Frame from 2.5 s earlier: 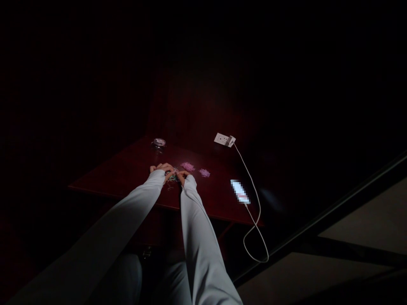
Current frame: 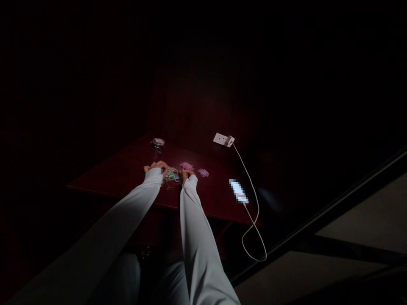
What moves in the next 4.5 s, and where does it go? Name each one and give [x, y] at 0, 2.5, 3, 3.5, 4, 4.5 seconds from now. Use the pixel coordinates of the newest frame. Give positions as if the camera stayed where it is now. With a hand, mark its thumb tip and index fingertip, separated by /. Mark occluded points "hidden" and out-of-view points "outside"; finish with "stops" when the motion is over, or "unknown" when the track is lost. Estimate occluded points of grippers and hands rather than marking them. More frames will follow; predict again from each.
small purple elastic band: hidden hidden [175, 172] [180, 172] [203, 171] hidden
right hand: [181, 168]/[181, 174] [173, 168]/[174, 173] [174, 172]/[174, 175] [184, 170]/[183, 172] [208, 170]/[205, 173] [210, 171]/[207, 174]

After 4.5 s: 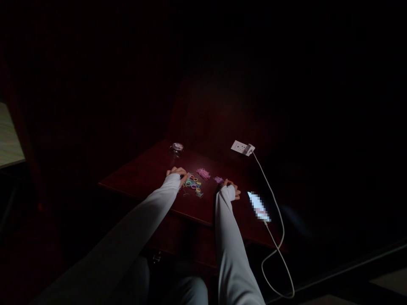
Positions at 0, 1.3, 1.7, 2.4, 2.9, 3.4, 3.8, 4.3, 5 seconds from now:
tangle of multicolored elastic bands: [193, 184] [185, 182] [186, 182] [185, 181] [185, 181] [187, 181] [186, 181] [187, 181] [189, 184]
left hand: [186, 174]/[185, 181] [179, 170]/[180, 173] [178, 171]/[180, 173] [174, 168]/[180, 167] [179, 170]/[182, 171] [179, 171]/[182, 172] [180, 171]/[183, 172] [182, 173]/[185, 174] [192, 180]/[189, 181]
right hand: [226, 180]/[223, 183] [189, 178]/[189, 177] [195, 173]/[196, 175] [195, 174]/[196, 175] [192, 176]/[194, 174] unknown

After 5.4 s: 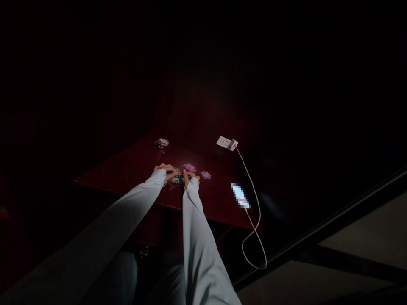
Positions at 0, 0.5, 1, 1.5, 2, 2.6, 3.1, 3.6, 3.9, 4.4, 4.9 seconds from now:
left hand: [178, 173]/[176, 174] [177, 174]/[176, 175] [177, 173]/[176, 175] [177, 172]/[176, 175] [176, 172]/[176, 174] [177, 172]/[175, 174] [172, 170]/[173, 172] [171, 166]/[171, 170] [171, 166]/[171, 170] [175, 173]/[174, 174] [175, 173]/[174, 174]

